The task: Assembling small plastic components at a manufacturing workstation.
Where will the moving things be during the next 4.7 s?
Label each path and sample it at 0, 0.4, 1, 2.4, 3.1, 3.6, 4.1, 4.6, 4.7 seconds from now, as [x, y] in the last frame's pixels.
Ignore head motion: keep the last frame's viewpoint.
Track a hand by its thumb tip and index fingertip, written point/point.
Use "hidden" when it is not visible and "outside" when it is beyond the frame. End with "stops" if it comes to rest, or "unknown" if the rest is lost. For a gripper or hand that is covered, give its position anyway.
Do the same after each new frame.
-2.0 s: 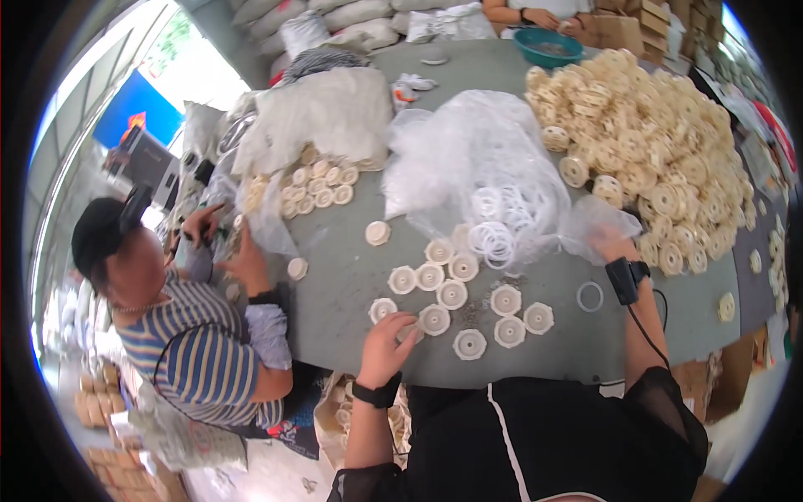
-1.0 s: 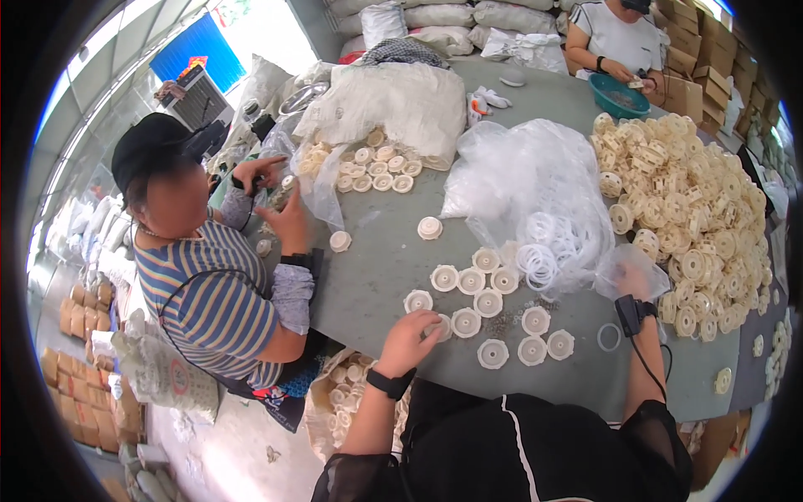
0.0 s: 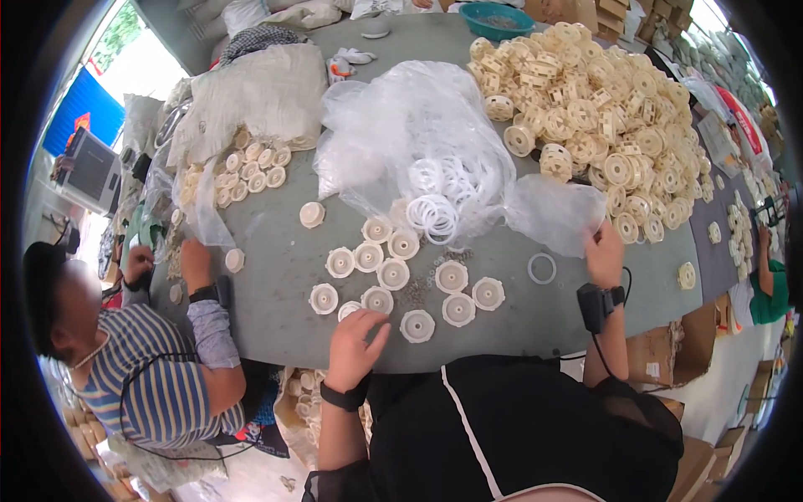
left hand: [385, 327]/[383, 319] [413, 343]/[411, 334] [419, 337]/[417, 327] [172, 285]/[173, 284] [156, 289]/[154, 288] [164, 297]/[163, 297] [182, 256]/[182, 258] [213, 254]/[215, 248] [273, 278]/[276, 271]
right hand: [587, 232]/[591, 229] [560, 248]/[563, 245] [522, 265]/[523, 262] [522, 272]/[513, 274] [582, 276]/[569, 268] [582, 272]/[564, 262] [577, 278]/[558, 267] [554, 270]/[538, 271] [541, 276]/[520, 283]

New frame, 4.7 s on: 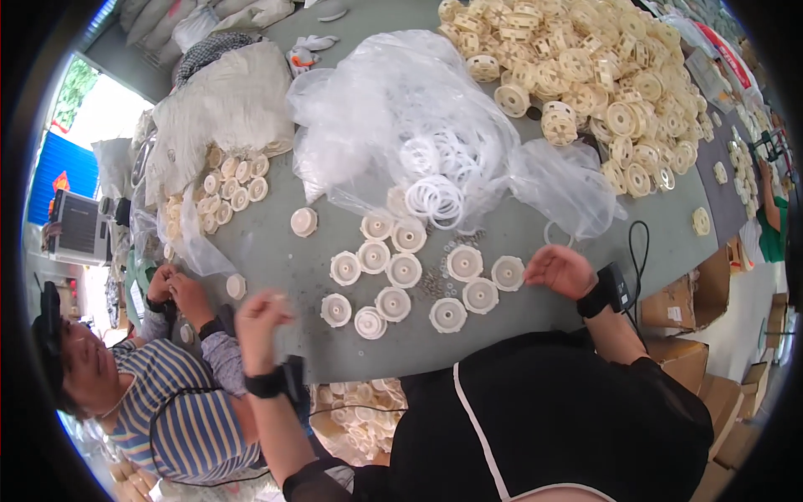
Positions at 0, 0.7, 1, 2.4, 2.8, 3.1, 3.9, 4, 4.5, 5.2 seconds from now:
tiny cream plastic peg: hidden hidden hidden hidden hidden hidden [468, 297] [468, 297] [468, 298] [475, 265]
left hand: [277, 302]/[278, 294] [427, 305]/[427, 286] [424, 311]/[418, 287] [418, 275]/[413, 271] [413, 274]/[408, 266] [409, 271]/[406, 263] [413, 270]/[410, 259] [418, 265]/[418, 253] [431, 244]/[436, 236] [450, 275]/[450, 262]
right hand: [559, 245]/[539, 257] [462, 287]/[448, 290] [461, 304]/[448, 302] [476, 298]/[469, 298] [478, 294]/[468, 295] [479, 294]/[469, 295] [475, 296]/[466, 293] [474, 296]/[465, 294] [476, 297]/[467, 296] [484, 266]/[474, 262]

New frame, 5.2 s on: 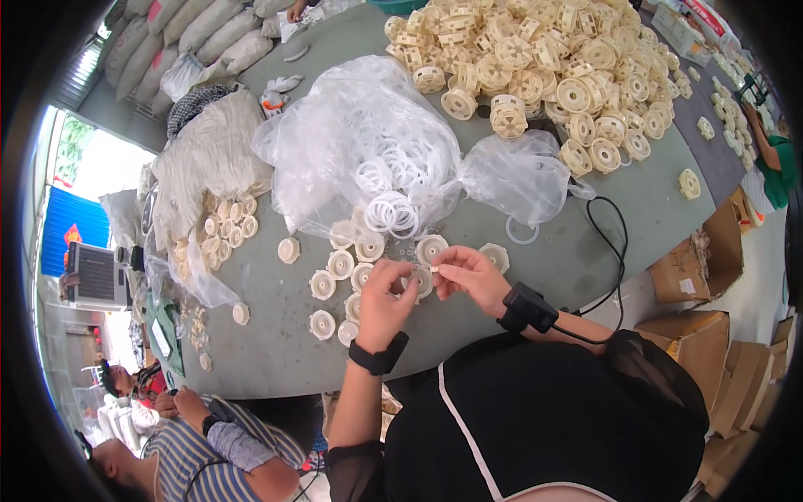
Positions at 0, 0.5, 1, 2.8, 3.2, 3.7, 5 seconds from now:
left hand: [413, 281]/[411, 269] [421, 288]/[422, 273] [419, 290]/[418, 277] [397, 270]/[413, 268] [404, 275]/[414, 271] [402, 270]/[415, 288] [413, 280]/[400, 269]

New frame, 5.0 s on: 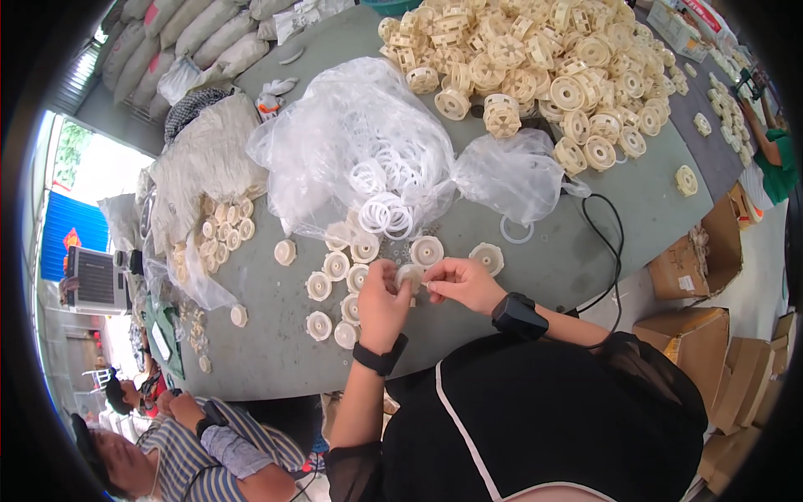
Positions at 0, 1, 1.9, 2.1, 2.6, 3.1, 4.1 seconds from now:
cream octagonal plastic disc: [409, 277] [427, 286] [418, 283] [418, 278] [419, 279] [430, 288] [446, 274]
left hand: [408, 280]/[395, 269] [415, 303]/[412, 285] [407, 297]/[405, 286] [411, 294]/[408, 284] [414, 295]/[408, 283] [422, 308]/[415, 292] [422, 276]/[416, 277]
right hand: [433, 283]/[424, 278] [436, 291]/[424, 266] [435, 283]/[422, 260] [433, 292]/[420, 283] [430, 286]/[427, 280] [433, 292]/[424, 276] [451, 273]/[448, 263]

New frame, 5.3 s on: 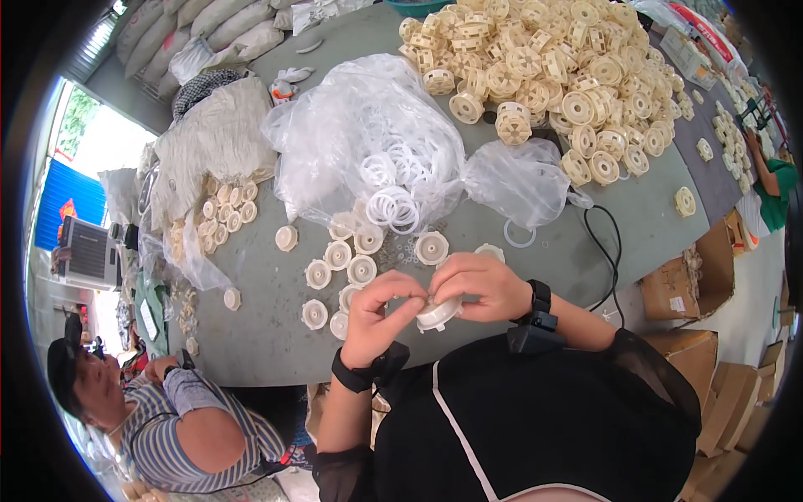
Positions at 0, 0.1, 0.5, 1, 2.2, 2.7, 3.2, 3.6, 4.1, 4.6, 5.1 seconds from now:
cream octagonal plastic disc: [439, 311] [439, 311] [444, 314] [440, 315] [419, 314] stops
left hand: [421, 307]/[423, 301] [422, 310]/[426, 299] [428, 322]/[429, 305] [431, 326]/[429, 308] [399, 283]/[398, 272] [406, 273]/[403, 265] [409, 293]/[404, 284] [433, 284]/[432, 279] [433, 291]/[430, 282] [408, 285]/[408, 278] [418, 281]/[419, 276]
right hand: [448, 308]/[440, 300] [449, 307]/[441, 300] [452, 307]/[442, 303] [453, 308]/[446, 302] [438, 316]/[428, 306] [442, 302]/[433, 298] [435, 292]/[429, 293] [440, 273]/[429, 272] [437, 279]/[430, 278] [439, 276]/[433, 273] [444, 274]/[438, 272]

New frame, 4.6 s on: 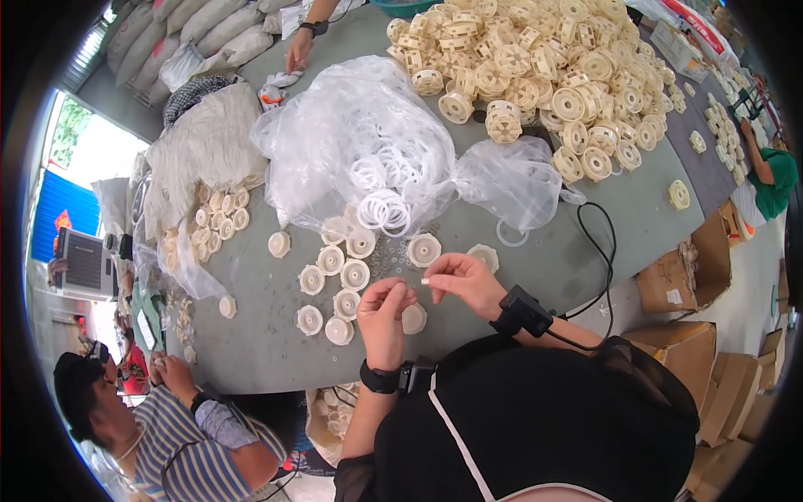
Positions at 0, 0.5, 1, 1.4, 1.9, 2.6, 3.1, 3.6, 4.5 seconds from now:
cream octagonal plastic disc: [360, 242] [360, 242] [360, 242] [360, 242] [366, 251] [393, 263] [415, 269] [422, 279] [432, 282]
tiny cream plastic peg: [425, 281] [429, 283] [475, 237] [457, 250] [456, 245] [419, 271] hidden hidden hidden
left hand: [402, 288]/[401, 281] [412, 285]/[413, 279] [443, 294]/[443, 274] [356, 253]/[347, 241] [360, 250]/[350, 248] [377, 273]/[372, 275] [400, 280]/[394, 283] [406, 292]/[399, 293] [420, 296]/[412, 296]
right hand: [433, 279]/[426, 276] [438, 277]/[431, 274] [487, 235]/[478, 231] [470, 247]/[464, 242] [468, 243]/[462, 238] [428, 273]/[420, 266] [426, 282]/[419, 275] [426, 284]/[421, 260] [427, 283]/[421, 263]

